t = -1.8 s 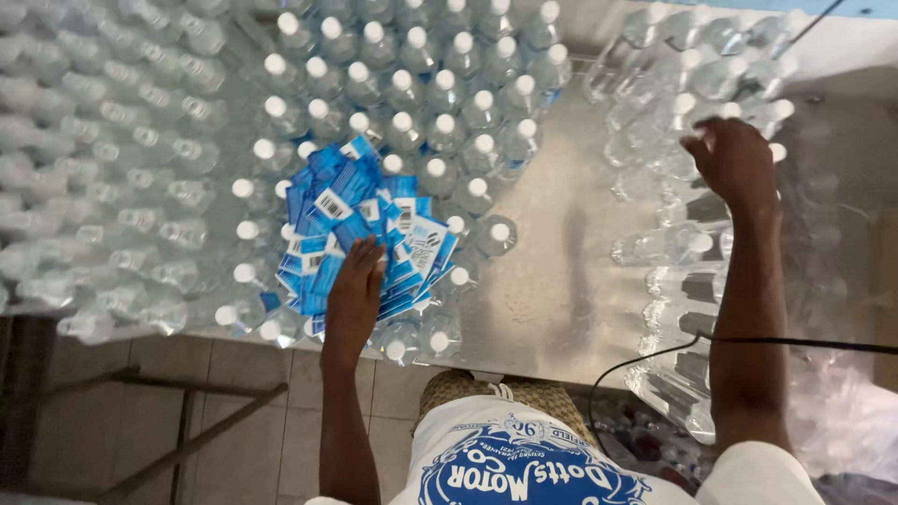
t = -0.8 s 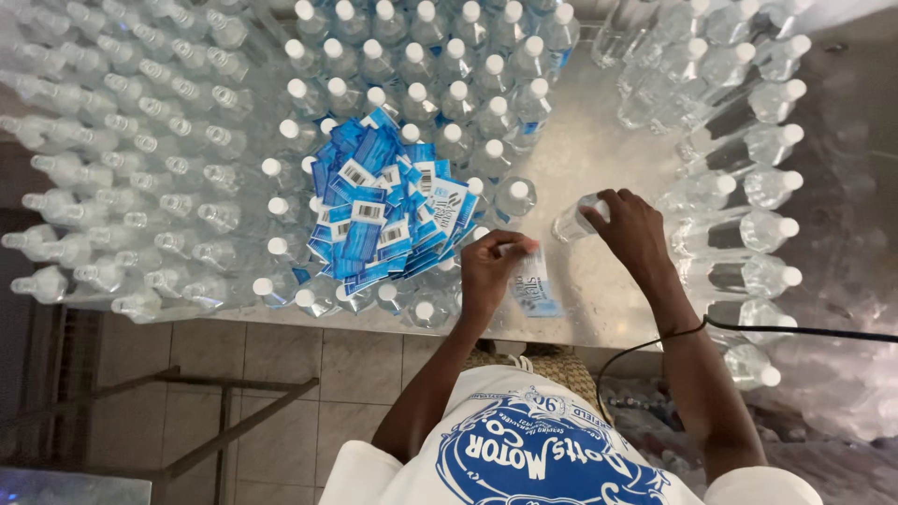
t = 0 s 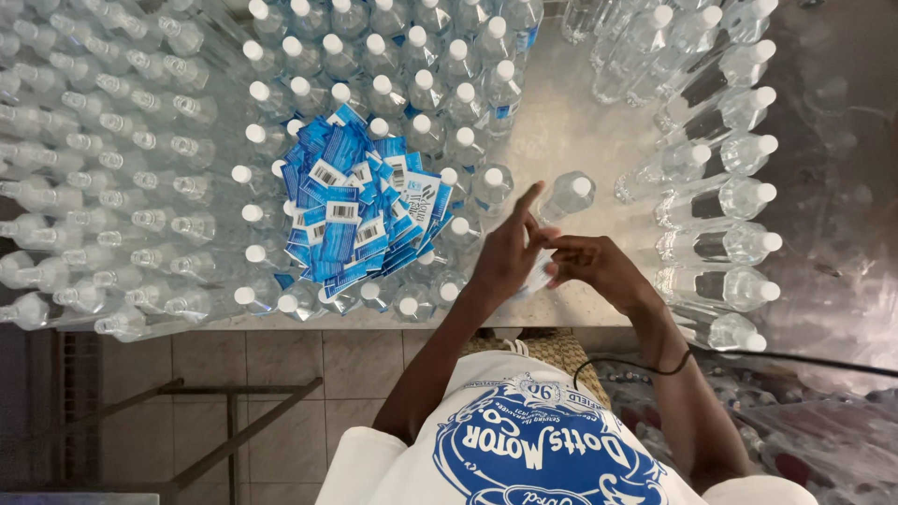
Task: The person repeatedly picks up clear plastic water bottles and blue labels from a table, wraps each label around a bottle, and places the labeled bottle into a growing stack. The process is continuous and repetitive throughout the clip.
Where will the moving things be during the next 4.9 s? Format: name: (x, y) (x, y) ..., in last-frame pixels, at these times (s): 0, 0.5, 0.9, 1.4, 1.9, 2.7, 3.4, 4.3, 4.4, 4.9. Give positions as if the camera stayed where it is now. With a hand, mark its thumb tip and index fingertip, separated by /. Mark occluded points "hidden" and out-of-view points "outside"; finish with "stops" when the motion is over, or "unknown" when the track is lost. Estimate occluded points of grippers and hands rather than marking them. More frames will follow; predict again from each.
clear water bottle with white cap: (567, 195) (567, 195) (567, 195) (567, 195) (567, 195) (584, 185) stops
blue and white sleeve label: (539, 267) (546, 247) (553, 251) (569, 257) (574, 235) (586, 188) (585, 189) (583, 194) (581, 194) hidden
left hand: (555, 229)/(539, 184) (534, 253)/(525, 217) (544, 255)/(533, 217) (536, 239)/(547, 228) (563, 218)/(565, 193) (570, 168)/(570, 143) (573, 175)/(574, 153) (564, 176)/(569, 162) (563, 171)/(568, 160) (562, 168)/(573, 161)
right hand: (548, 270)/(539, 248) (567, 257)/(559, 246) (564, 263)/(570, 261) (562, 274)/(585, 267) (609, 263)/(593, 229) (608, 178)/(607, 167) (566, 212)/(610, 169) stops

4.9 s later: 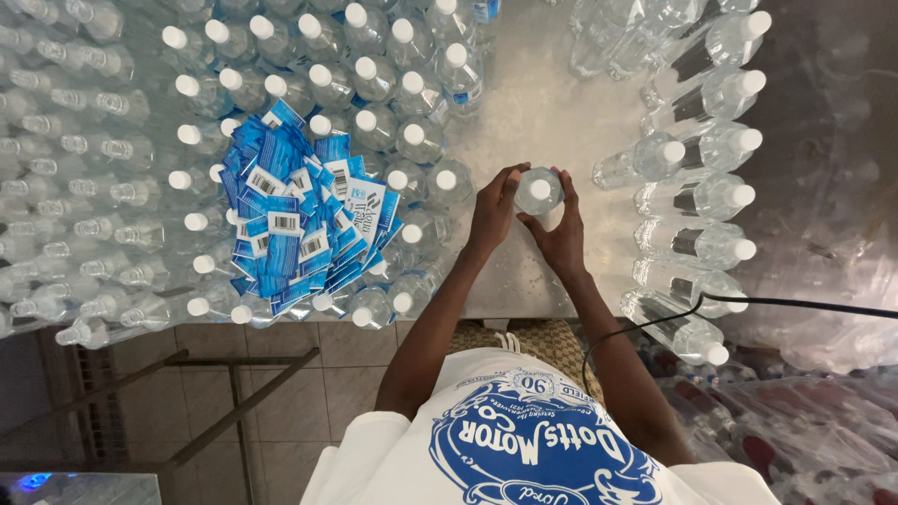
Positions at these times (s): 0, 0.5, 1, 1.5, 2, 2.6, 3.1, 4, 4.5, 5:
clear water bottle with white cap: (539, 192) (537, 195) (534, 193) (508, 182) (449, 130) stops
clear water bottle with white cap: (641, 159) (641, 159) (641, 159) (641, 159) (641, 159) (597, 197) (515, 249) stops
blue and white sleeve label: hidden hidden hidden (254, 262) (270, 251) (325, 249) (464, 268) (498, 286) (521, 289) (541, 284)
left hand: (513, 173)/(528, 162) (510, 173)/(526, 163) (507, 177)/(520, 162) (381, 275)/(376, 247) (293, 259)/(274, 233) (334, 258)/(311, 238) (457, 273)/(448, 252) (482, 282)/(478, 249) (507, 276)/(507, 256) (501, 280)/(517, 266)
right hand: (513, 216)/(566, 170) (513, 217)/(561, 172) (516, 223)/(565, 172) (504, 180)/(519, 157) (459, 138)/(468, 99) (590, 192)/(611, 179) (515, 255)/(526, 235) (528, 283)/(530, 274) (534, 288)/(555, 280) (527, 294)/(568, 292)

